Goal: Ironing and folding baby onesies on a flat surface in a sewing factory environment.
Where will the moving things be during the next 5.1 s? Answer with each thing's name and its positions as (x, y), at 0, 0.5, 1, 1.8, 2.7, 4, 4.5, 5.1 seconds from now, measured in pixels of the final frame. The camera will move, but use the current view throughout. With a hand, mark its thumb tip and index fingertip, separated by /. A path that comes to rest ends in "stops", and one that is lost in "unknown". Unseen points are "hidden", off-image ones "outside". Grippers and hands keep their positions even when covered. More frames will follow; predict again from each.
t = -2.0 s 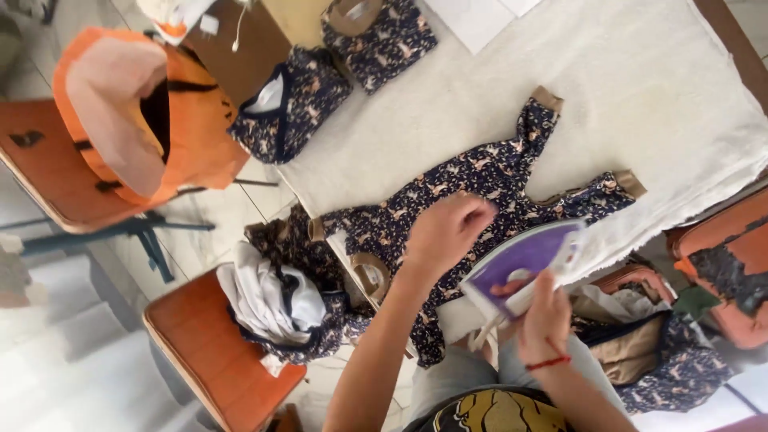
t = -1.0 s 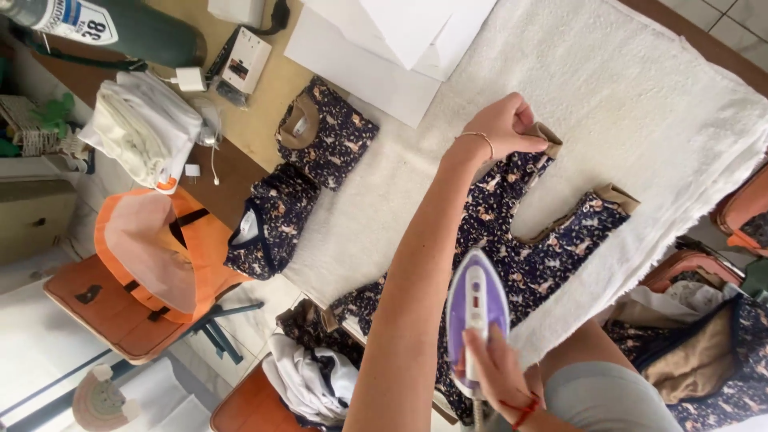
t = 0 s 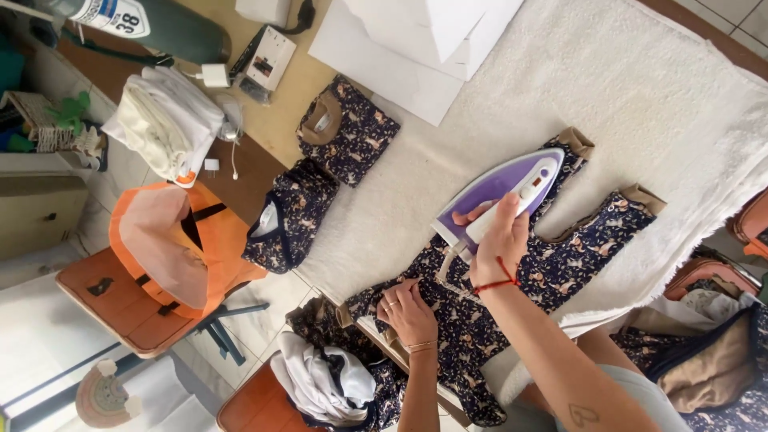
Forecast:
purple and white iron: (502, 198) (495, 214) (471, 225) (661, 58) hidden (613, 140) stops
navy patterned romper with brown cuffs: (462, 294) (463, 297) (462, 280) (488, 279) (403, 319) (489, 268) (479, 285) (474, 275)
left hand: (414, 286)/(414, 286) (414, 286)/(414, 286) (408, 276)/(409, 283) (377, 310)/(366, 319) outside (446, 350)/(446, 366) (444, 346)/(439, 349) (454, 378)/(461, 371)
right hand: (522, 191)/(499, 201) (514, 205)/(494, 215) (458, 215)/(468, 256) (674, 94)/(680, 61) (541, 126)/(534, 126) (607, 189)/(628, 180) (539, 277)/(539, 269) (491, 310)/(488, 304)

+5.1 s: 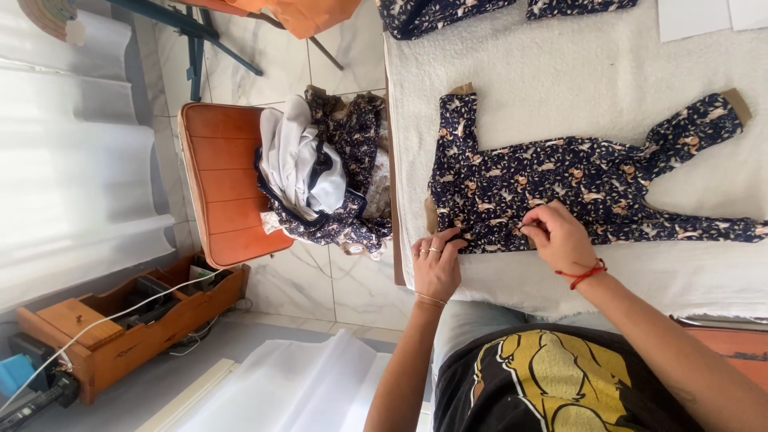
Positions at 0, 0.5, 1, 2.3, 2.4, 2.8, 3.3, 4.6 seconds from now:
navy patterned romper with brown cuffs: (552, 190) (549, 198) (557, 191) (567, 209) (560, 209) (565, 205) (596, 207) (522, 213)
left hand: (454, 244)/(464, 245) (500, 246)/(486, 211) (465, 147)/(433, 130) (476, 202)/(459, 197) (478, 205)/(469, 194) (475, 195)/(464, 188) (503, 205)/(483, 169) (515, 237)/(492, 236)
right hand: (523, 227)/(526, 221) (591, 205)/(580, 181) (735, 132)/(742, 134) (684, 186)/(674, 168) (578, 201)/(579, 184) (514, 197)/(518, 176) (501, 232)/(512, 182) (562, 251)/(561, 245)

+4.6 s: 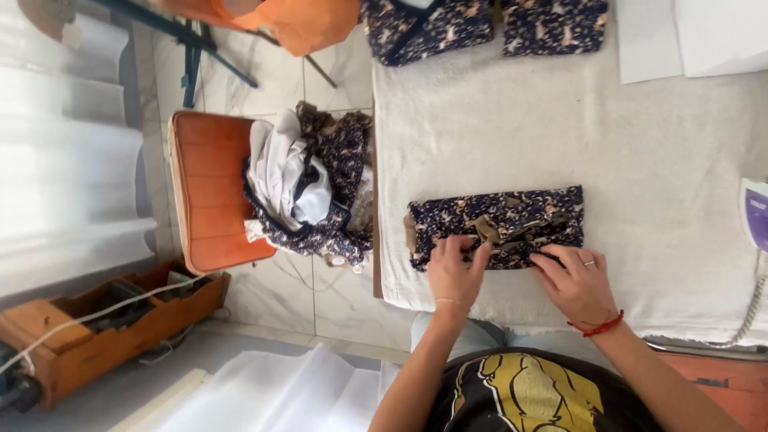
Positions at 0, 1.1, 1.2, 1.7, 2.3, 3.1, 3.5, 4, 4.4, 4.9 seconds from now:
navy patterned romper with brown cuffs: (498, 226) (519, 229) (534, 226) (548, 229) (541, 258) (542, 247) (568, 139) outside (563, 10) (563, 10)
left hand: (491, 248)/(469, 247) (460, 234)/(440, 227) (509, 240)/(487, 218) (539, 204)/(535, 188) (508, 247)/(502, 257) (514, 240)/(497, 241) (537, 127)/(518, 136) (531, 0)/outside (415, 203)/(421, 186) (277, 229)/(260, 236)
right hand: (534, 264)/(533, 258) (475, 256)/(471, 226) (516, 245)/(520, 218) (590, 241)/(605, 229) (577, 251)/(590, 250) (571, 261)/(581, 274) (614, 144)/(614, 145) outside (545, 66)/(560, 24) (318, 302)/(311, 299)

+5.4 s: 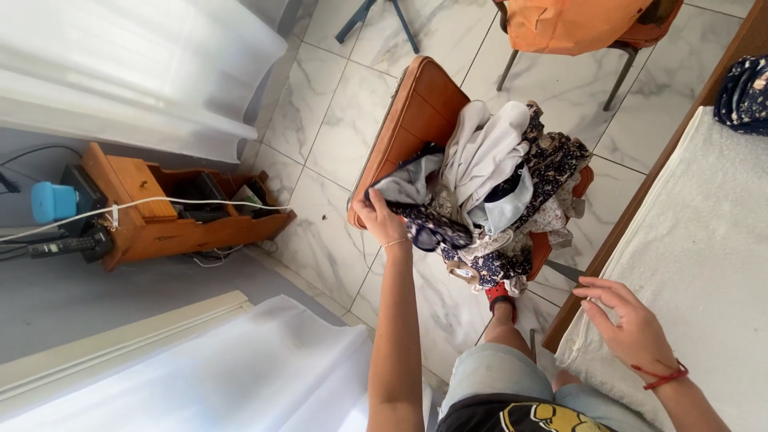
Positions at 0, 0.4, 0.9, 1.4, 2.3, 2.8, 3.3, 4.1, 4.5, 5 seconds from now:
navy patterned wrap bodysuit with white lining: (420, 210) (503, 224) outside outside outside outside outside outside outside outside
left hand: (369, 191)/(376, 201) (566, 291)/(572, 280) (675, 363)/(689, 333) outside outside outside outside outside outside/(767, 247) outside/(747, 240)
right hand: (587, 305)/(573, 296) (559, 261)/(593, 204) outside outside outside outside outside outside outside outside

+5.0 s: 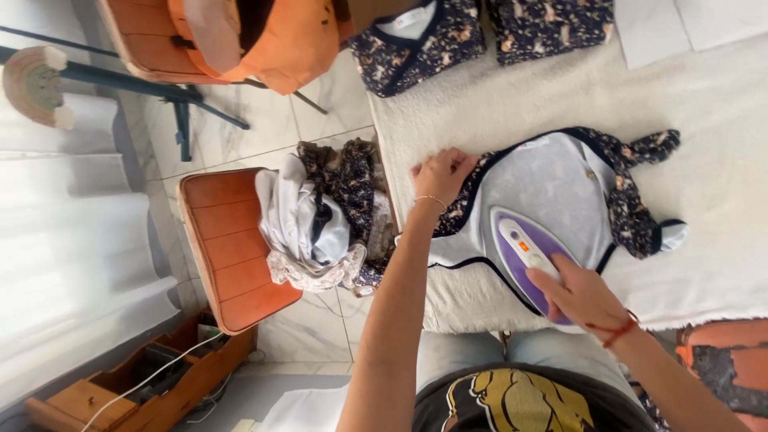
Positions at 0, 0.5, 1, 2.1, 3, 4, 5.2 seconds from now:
purple and white iron: (534, 262) (524, 248) (570, 186) (713, 260) outside stops
navy patterned wrap bodysuit with white lining: (542, 210) (548, 206) (531, 207) (546, 219) (581, 223) (563, 212) (554, 213)
left hand: (477, 157)/(465, 164) (472, 156)/(466, 161) (472, 156)/(464, 163) (517, 237)/(527, 234) (588, 233)/(566, 211) (554, 211)/(566, 208) (611, 169)/(595, 168)
right hand: (526, 270)/(544, 287) (510, 249)/(524, 263) (577, 179)/(572, 199) (718, 298)/(724, 271) (722, 297)/(758, 300) (607, 176)/(599, 164) (613, 173)/(611, 170)

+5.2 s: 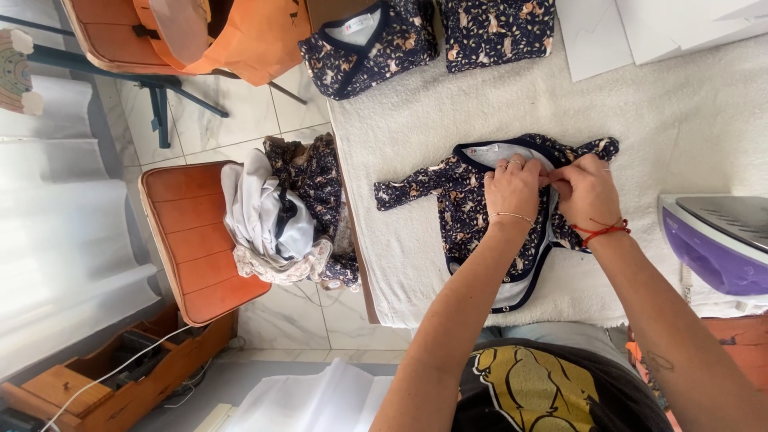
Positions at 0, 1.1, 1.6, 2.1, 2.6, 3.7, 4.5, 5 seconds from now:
left hand: (549, 179)/(535, 177) (535, 170)/(541, 163) (458, 164)/(439, 160) (449, 162)/(433, 158) (452, 180)/(432, 164) (467, 306)/(467, 297) (480, 288)/(469, 286) (483, 284)/(479, 280)
right hand: (554, 181)/(552, 178) (546, 182)/(554, 176) (548, 179)/(552, 180) (550, 180)/(559, 176) (549, 182)/(552, 179) (506, 317)/(506, 306) (498, 284)/(501, 280) (500, 284)/(510, 278)

